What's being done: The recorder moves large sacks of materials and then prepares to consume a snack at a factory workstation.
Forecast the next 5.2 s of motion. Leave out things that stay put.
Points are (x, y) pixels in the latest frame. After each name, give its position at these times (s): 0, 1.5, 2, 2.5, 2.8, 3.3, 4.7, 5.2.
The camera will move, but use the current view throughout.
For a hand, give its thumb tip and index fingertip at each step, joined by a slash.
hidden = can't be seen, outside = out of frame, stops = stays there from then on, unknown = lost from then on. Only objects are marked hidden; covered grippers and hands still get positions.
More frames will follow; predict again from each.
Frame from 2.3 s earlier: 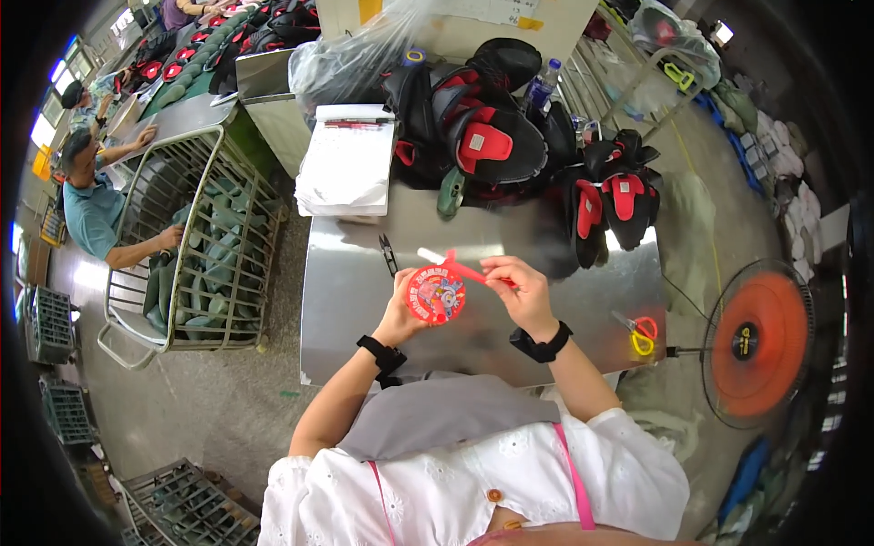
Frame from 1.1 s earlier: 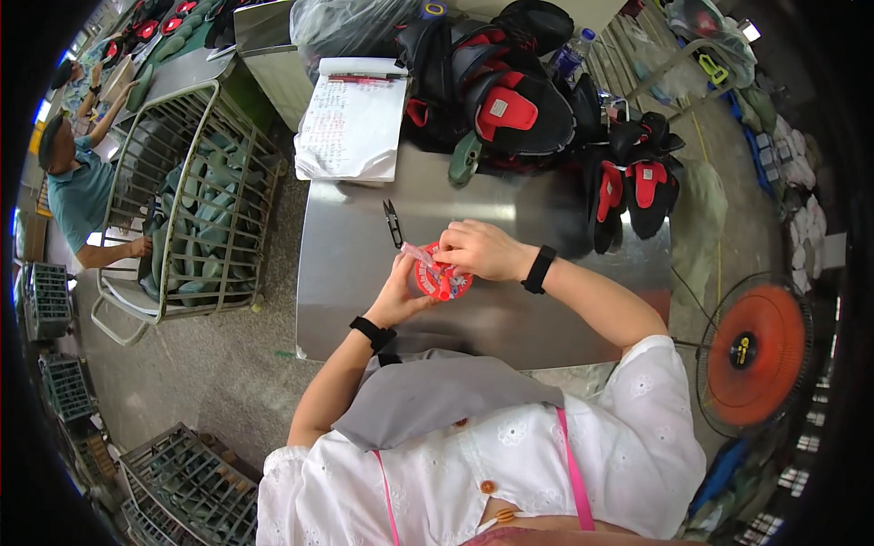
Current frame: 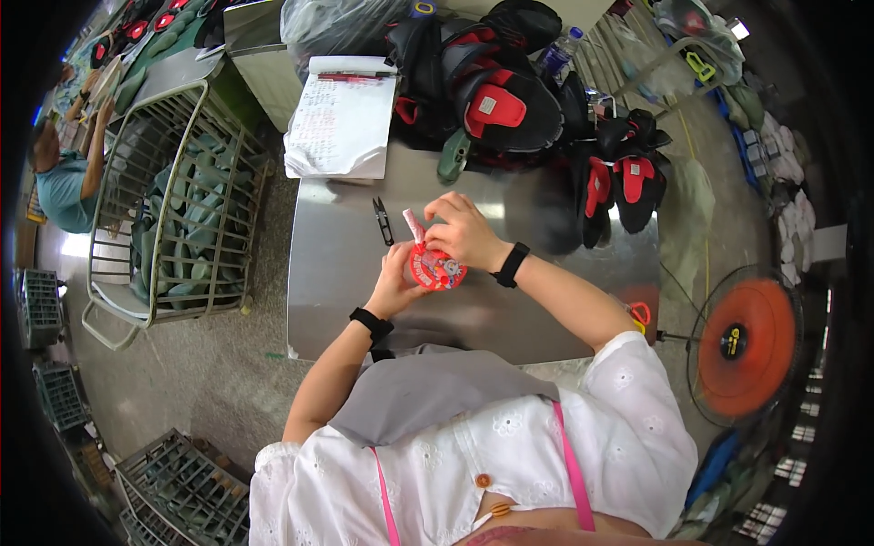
drink cup with red printed lid: (437, 268) (439, 270) (433, 267) (432, 276) (433, 277) (431, 278) (416, 215) (416, 215)
red drinking straw: (422, 247) (469, 278) (463, 272) (459, 268) (458, 268) (459, 270) (438, 203) (438, 203)
red and white straw wrapper: (414, 225) (469, 283) (440, 276) (448, 286) (461, 294) (442, 289) (372, 308) (449, 265)
left hand: (434, 288)/(420, 243) (421, 294)/(400, 246) (429, 289)/(420, 251) (433, 294)/(407, 256) (438, 294)/(409, 258) (439, 294)/(413, 253) (316, 304)/(301, 286) (323, 373)/(316, 365)
right hand: (431, 248)/(434, 240) (454, 298)/(460, 299) (419, 296)/(421, 293) (440, 306)/(444, 305) (455, 314)/(459, 315) (441, 310)/(444, 311) (376, 319)/(374, 315) (443, 258)/(442, 256)

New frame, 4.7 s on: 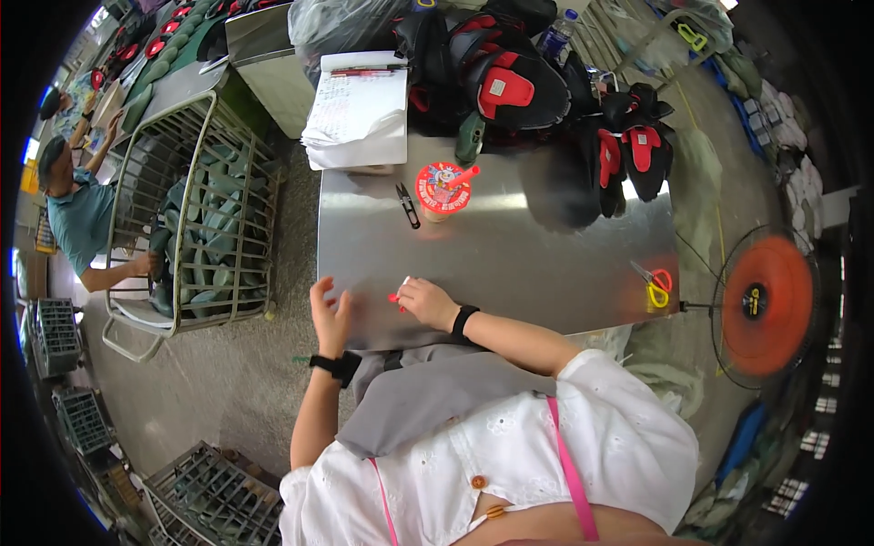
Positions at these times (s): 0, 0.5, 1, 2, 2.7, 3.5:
red and white straw wrapper: (400, 293) (472, 246) (480, 228) (507, 245) (429, 241) (318, 238)
left hand: (344, 294)/(328, 277) (355, 364)/(348, 356) (333, 403)/(330, 399) (300, 418)/(299, 414) (242, 335)/(241, 331) (254, 248)/(232, 207)
right hand: (405, 304)/(402, 301) (466, 240)/(465, 237) (482, 236)/(481, 236) (508, 246)/(514, 249) (492, 216)/(494, 213) (319, 251)/(327, 236)

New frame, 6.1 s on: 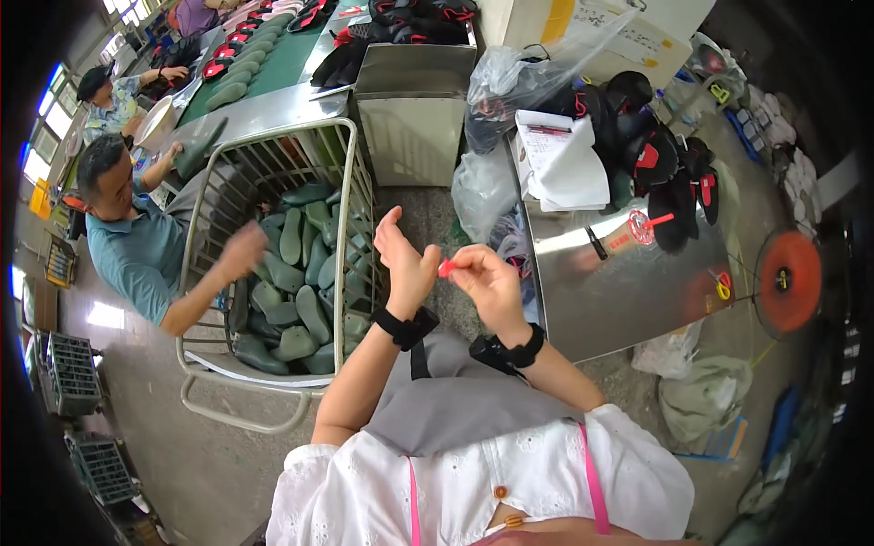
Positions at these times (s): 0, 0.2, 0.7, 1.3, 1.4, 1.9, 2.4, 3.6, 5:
red and white straw wrapper: (447, 268) (421, 301) (456, 286) (496, 266) (498, 268) (445, 297) (442, 286) (445, 280) hidden
left hand: (428, 246)/(395, 209) (428, 268)/(397, 225) (428, 270)/(423, 248) (382, 246)/(462, 249) (373, 248)/(458, 247) (368, 259)/(457, 248) (369, 266)/(461, 262) (435, 281)/(451, 276) (469, 270)/(484, 259)
right hand: (456, 271)/(457, 261) (430, 306)/(434, 301) (465, 288)/(471, 287) (504, 273)/(508, 263) (510, 273)/(515, 257) (454, 302)/(457, 302) (454, 284)/(460, 285) (455, 301)/(450, 287) (612, 244)/(639, 235)

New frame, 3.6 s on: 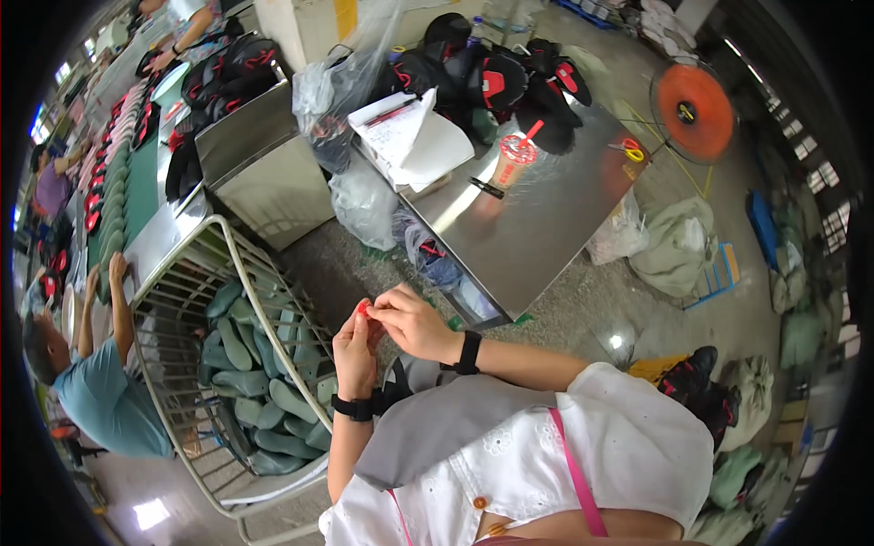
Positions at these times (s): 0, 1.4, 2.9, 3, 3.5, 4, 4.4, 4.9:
drink cup with red printed lid: (513, 157) (524, 139) (143, 203) (141, 193) (169, 123) (185, 95) (192, 100) (196, 95)
red drinking straw: (531, 134) (540, 114) (122, 171) (124, 162) (156, 69) (173, 48) (178, 48) (186, 43)
left hand: (357, 314)/(369, 301) (384, 283)/(391, 265) (212, 221)/(178, 219) (198, 216)/(170, 217) (207, 149)/(183, 152) (220, 126)/(197, 128) (227, 130)/(201, 132) (230, 125)/(204, 126)
right hand: (382, 322)/(369, 313) (502, 178)/(524, 155) (196, 237)/(184, 191) (185, 207)/(174, 193) (176, 120)/(173, 122) (189, 102)/(190, 96) (194, 102)/(198, 97) (199, 99)/(202, 92)

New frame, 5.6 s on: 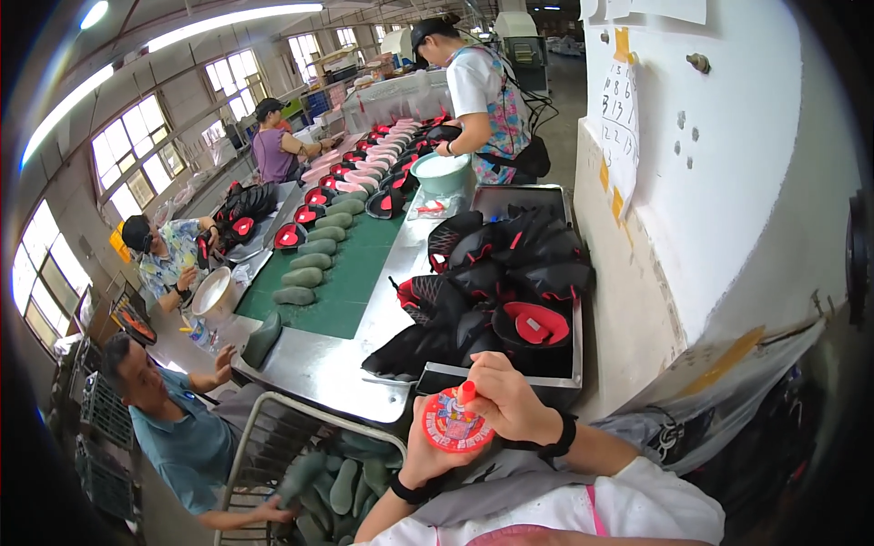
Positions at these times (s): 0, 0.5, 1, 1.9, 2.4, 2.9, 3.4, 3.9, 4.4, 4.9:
drink cup with red printed lid: (456, 422) (460, 422) (455, 441) (450, 485) (453, 490) (451, 491) (446, 490) (446, 485) stops
red drinking straw: (466, 393) (470, 386) (476, 425) (490, 523) (493, 529) (489, 532) (484, 532) (482, 523) (473, 517) (470, 512)
left hand: (485, 447)/(455, 400) (490, 448)/(459, 396) (478, 476)/(456, 407) (468, 492)/(463, 439) (473, 495)/(468, 441) (471, 501)/(465, 445) (468, 500)/(458, 441) (466, 498)/(456, 436) stops
right hand: (460, 408)/(469, 395) (462, 403)/(471, 386) (459, 444)/(458, 427) (461, 503)/(461, 499) (459, 516)/(452, 515) (457, 515)/(447, 517) (454, 516)/(443, 517) (449, 509)/(436, 506) (447, 510)/(427, 498) (445, 503)/(425, 491)

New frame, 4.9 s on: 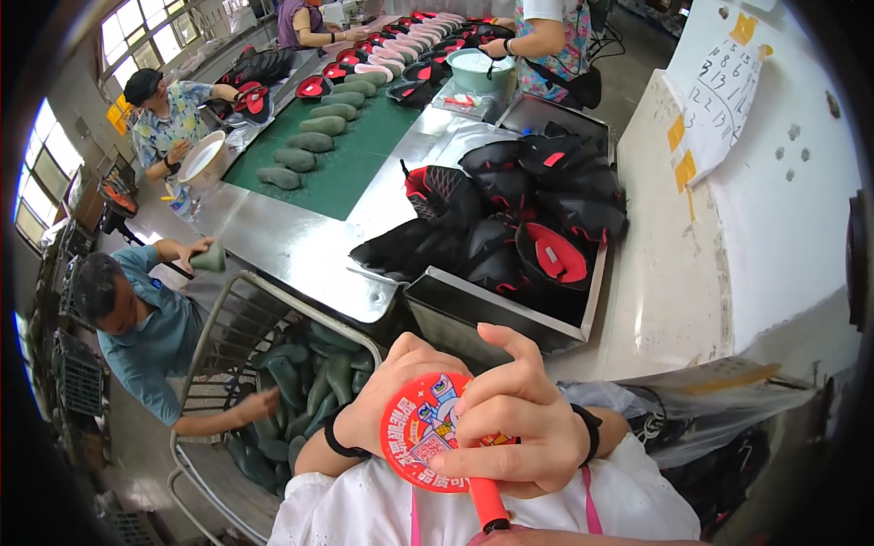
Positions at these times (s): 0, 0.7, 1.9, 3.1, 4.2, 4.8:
drink cup with red printed lid: (437, 431) hidden (435, 337) (441, 333) (423, 339) (442, 350)
red drinking straw: (486, 500) (486, 502) (460, 314) (457, 292) (442, 309) (469, 334)
right hand: (451, 478)/(434, 468) (451, 481)/(434, 471) (452, 330)/(458, 306) (451, 309)/(463, 293) (438, 320)/(446, 309) (459, 344)/(466, 331)

